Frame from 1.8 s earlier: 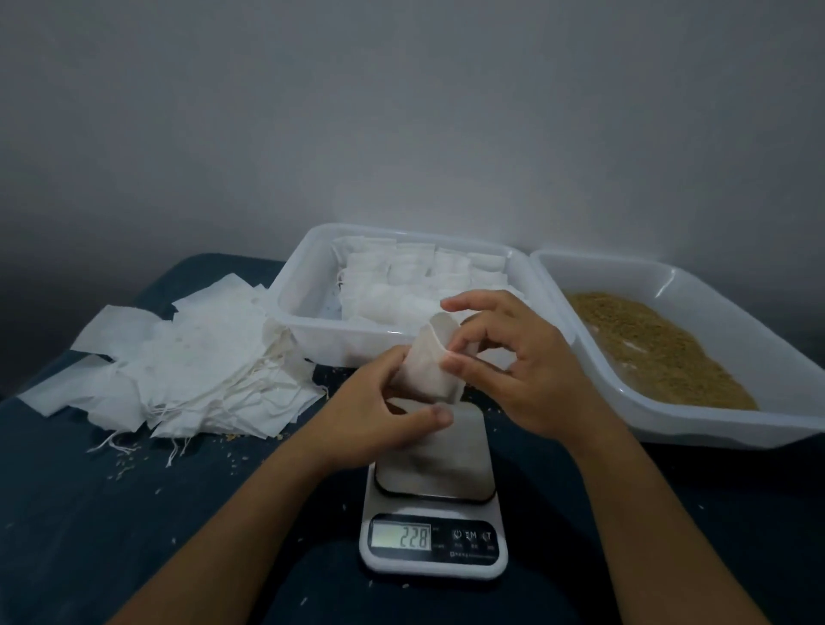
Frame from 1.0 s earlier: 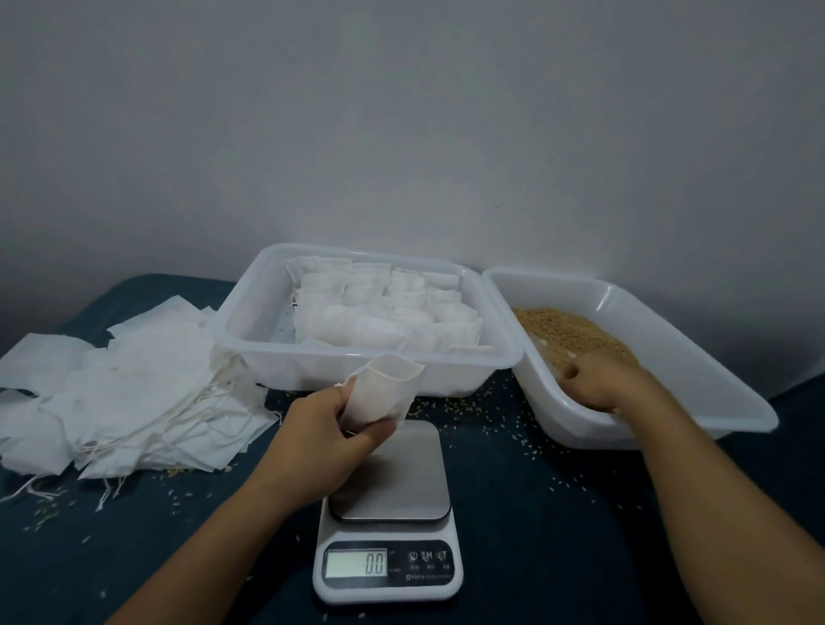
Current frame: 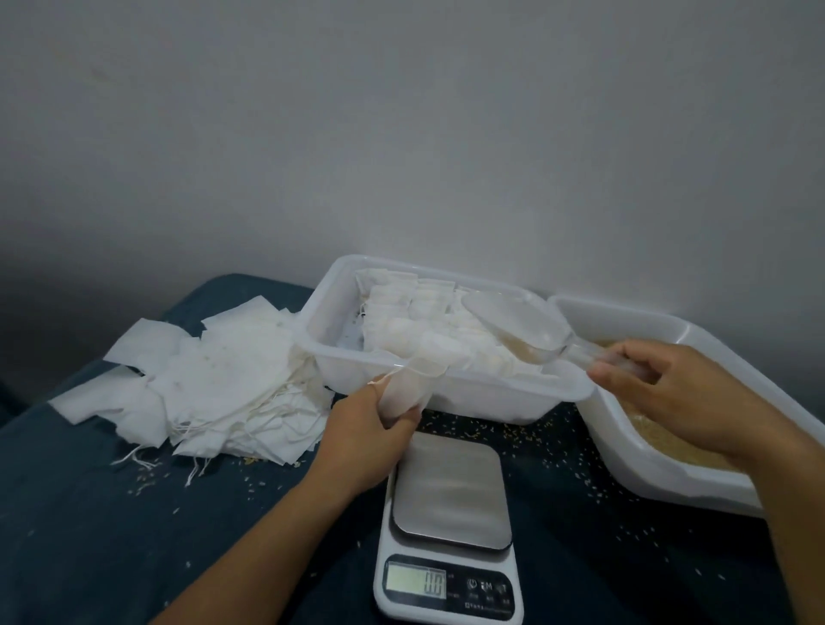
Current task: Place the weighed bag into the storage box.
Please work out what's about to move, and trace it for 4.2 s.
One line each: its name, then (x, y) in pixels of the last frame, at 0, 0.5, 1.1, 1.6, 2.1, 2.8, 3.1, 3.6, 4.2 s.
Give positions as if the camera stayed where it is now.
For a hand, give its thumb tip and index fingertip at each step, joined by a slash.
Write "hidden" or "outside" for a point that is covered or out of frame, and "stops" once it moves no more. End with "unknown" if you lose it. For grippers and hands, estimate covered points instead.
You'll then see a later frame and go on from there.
white drawstring filter bag: (409, 389) (399, 392) (405, 396) (404, 395) (424, 392) (459, 429) (459, 446) stops
clear plastic scoop: (531, 331) (493, 366) (490, 368) (499, 371) (488, 338) (480, 331) (455, 352) (463, 353) (505, 340)
left hand: (419, 408)/(414, 398) (410, 403)/(413, 385) (410, 407)/(413, 388) (411, 406)/(410, 388) (442, 406)/(430, 400) (446, 418)/(444, 418) (444, 436)/(456, 433) (419, 410)/(414, 420) (395, 396)/(391, 402)
right hand: (593, 368)/(590, 375) (565, 385)/(570, 375) (563, 374)/(561, 354) (573, 381)/(574, 374) (528, 402)/(524, 405) (474, 421)/(500, 429) (470, 435)/(497, 444) (478, 424)/(501, 433) (504, 401)/(518, 416)

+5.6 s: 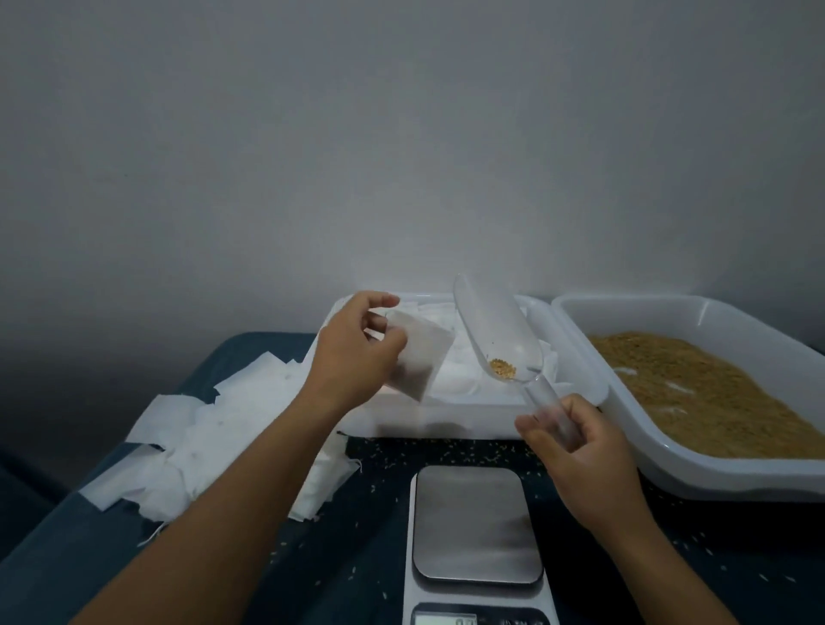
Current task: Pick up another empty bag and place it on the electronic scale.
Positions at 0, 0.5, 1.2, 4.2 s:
white drawstring filter bag: (414, 353) (448, 365) (478, 384) hidden
clear plastic scoop: (504, 343) (514, 334) (533, 327) hidden
left hand: (398, 327)/(399, 301) (439, 349)/(441, 341) (512, 343)/(517, 352) (378, 415)/(390, 407)
right hand: (524, 420)/(546, 435) (525, 415)/(552, 440) (538, 407)/(560, 427) (420, 397)/(409, 409)

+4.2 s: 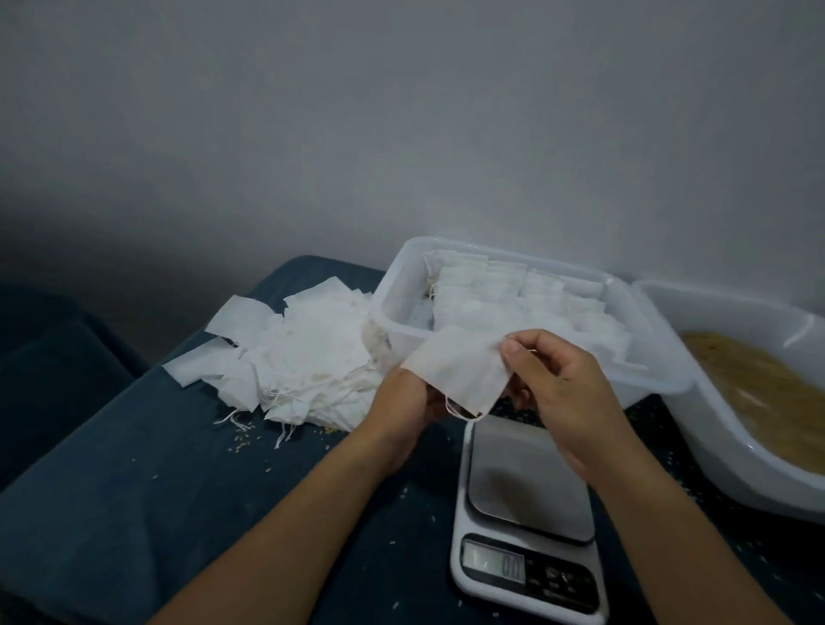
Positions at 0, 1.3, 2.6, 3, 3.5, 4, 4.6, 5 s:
white drawstring filter bag: (460, 367) (520, 397) (517, 432) (518, 424) (518, 409) (522, 434) (535, 417) (536, 411)
left hand: (448, 356)/(457, 352) (534, 429)/(523, 405) (506, 410)/(504, 400) (503, 408)/(497, 397) (517, 403)/(503, 397) (529, 440)/(527, 381) (544, 452)/(577, 433) (542, 451)/(561, 415)
right hand: (504, 345)/(493, 355) (531, 415)/(533, 368) (532, 412)/(530, 372) (540, 410)/(547, 392) (517, 424)/(514, 393) (538, 445)/(555, 450) (554, 431)/(562, 405) (552, 430)/(577, 433)

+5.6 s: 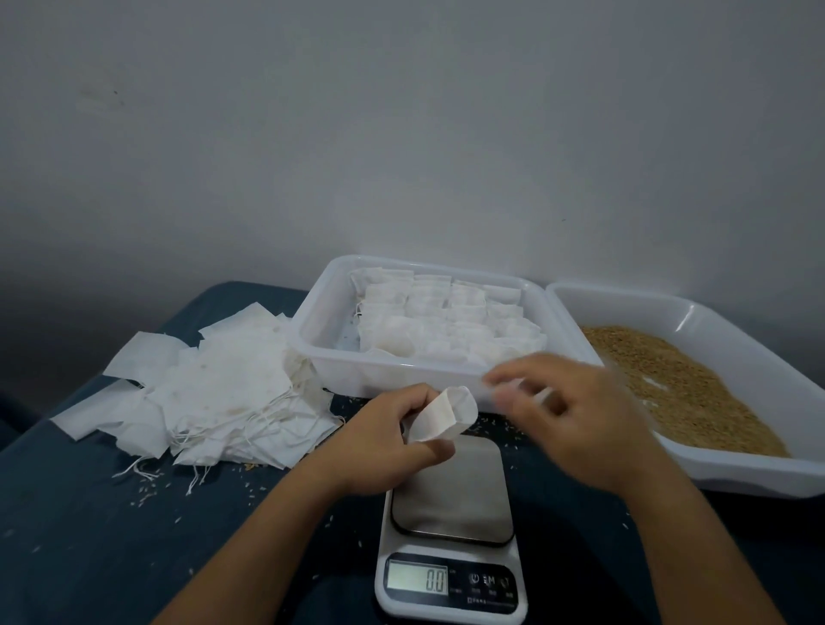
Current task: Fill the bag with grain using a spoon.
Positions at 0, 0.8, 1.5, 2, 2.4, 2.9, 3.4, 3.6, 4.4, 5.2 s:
white drawstring filter bag: (441, 416) (430, 401) (435, 408) (434, 410) (429, 406) (420, 398) (407, 396) (414, 402) (418, 412) (394, 387)
clear plastic scoop: (627, 387) (621, 378) (654, 368) (630, 353) (636, 315) (594, 293) (494, 382) (495, 391) (487, 374) (558, 301)
left hand: (452, 442)/(454, 417) (442, 423)/(429, 417) (445, 429)/(439, 421) (443, 430)/(431, 426) (444, 424)/(434, 412) (438, 416)/(424, 401) (426, 409)/(413, 394) (431, 411)/(417, 403) (442, 423)/(431, 408) (422, 384)/(414, 401)
right hand: (499, 384)/(485, 379) (626, 397)/(652, 422) (649, 358)/(679, 369) (636, 359)/(652, 371) (647, 332)/(650, 349) (628, 330)/(621, 323) (573, 403)/(552, 370) (571, 398)/(550, 374) (547, 357)/(535, 343) (611, 319)/(620, 332)

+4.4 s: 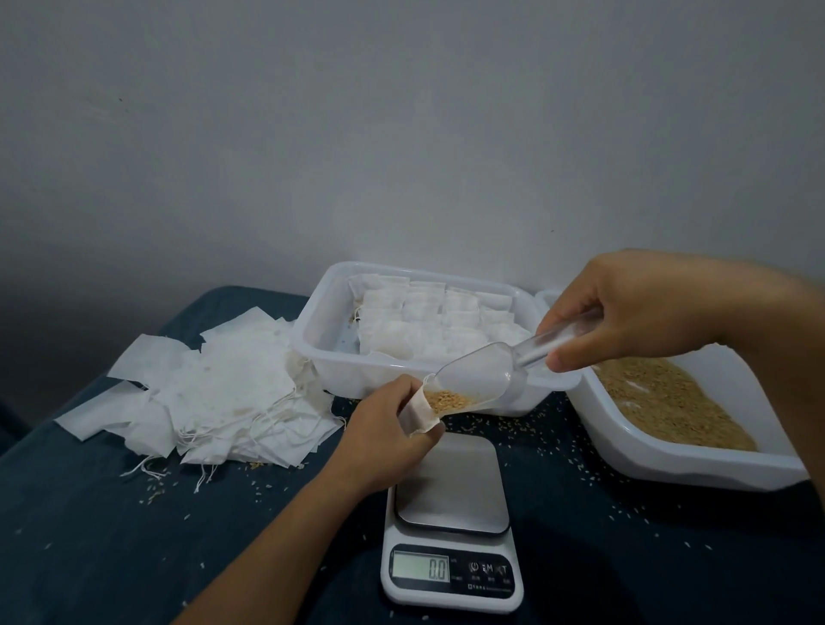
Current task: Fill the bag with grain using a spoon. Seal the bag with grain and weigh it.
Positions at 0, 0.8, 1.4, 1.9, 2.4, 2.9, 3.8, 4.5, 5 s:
white drawstring filter bag: (419, 411) (397, 388) (392, 400) (406, 429) (453, 419) (456, 425) (506, 341) (619, 318) (624, 322)
clear plastic scoop: (489, 372) (550, 307) (615, 386) (616, 393) stops
left hand: (442, 422)/(431, 408) (423, 384)/(416, 401) (399, 354)/(412, 362) (435, 397)/(463, 401) (450, 408)/(462, 396) (447, 406)/(452, 402) (506, 360)/(499, 344) (601, 330)/(605, 313) (609, 333)/(612, 311)
right hand: (543, 357)/(531, 345) (598, 324)/(606, 336) (625, 405)/(641, 428) (441, 411)/(432, 379) (463, 405)/(470, 405) (463, 419)/(473, 418) (519, 312)/(517, 316) (641, 314)/(638, 318) (645, 321)/(640, 326)

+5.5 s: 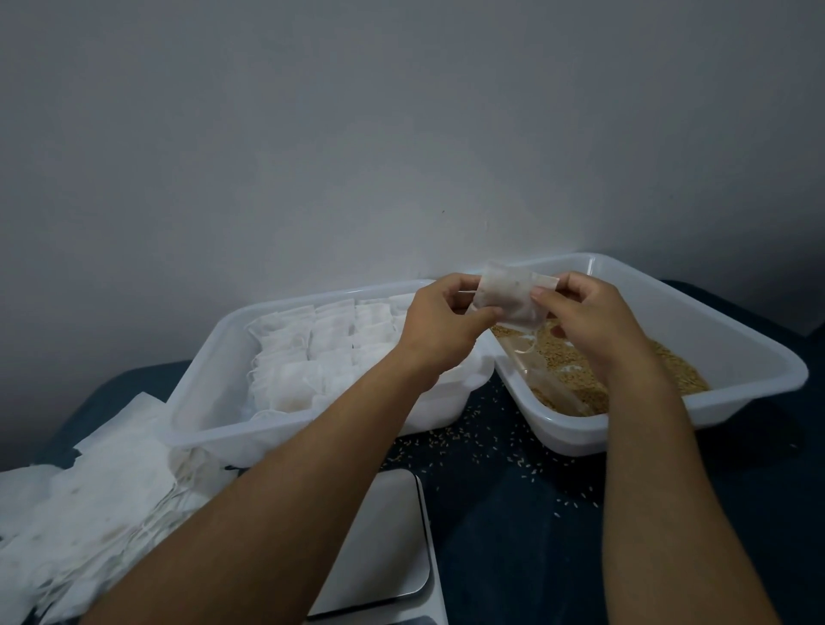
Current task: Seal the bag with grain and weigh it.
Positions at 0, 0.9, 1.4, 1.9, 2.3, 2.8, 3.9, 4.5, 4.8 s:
white drawstring filter bag: (513, 296) (511, 299) (515, 295) (489, 304) (421, 363) (331, 404) (366, 510) (382, 498) (382, 498)
left hand: (497, 312)/(494, 290) (498, 305)/(490, 281) (502, 303)/(494, 278) (492, 347)/(478, 320) (461, 414)/(459, 400) (371, 445)/(367, 430) (334, 500)/(335, 473) (289, 465)/(291, 464) (296, 468)/(302, 468)
right hand: (534, 287)/(533, 298) (533, 291)/(532, 303) (535, 289)/(531, 297) (507, 270)/(504, 267) (407, 337)/(396, 306) (343, 397)/(346, 404) (377, 491)/(363, 442) (415, 434)/(415, 439) (411, 438)/(408, 444)

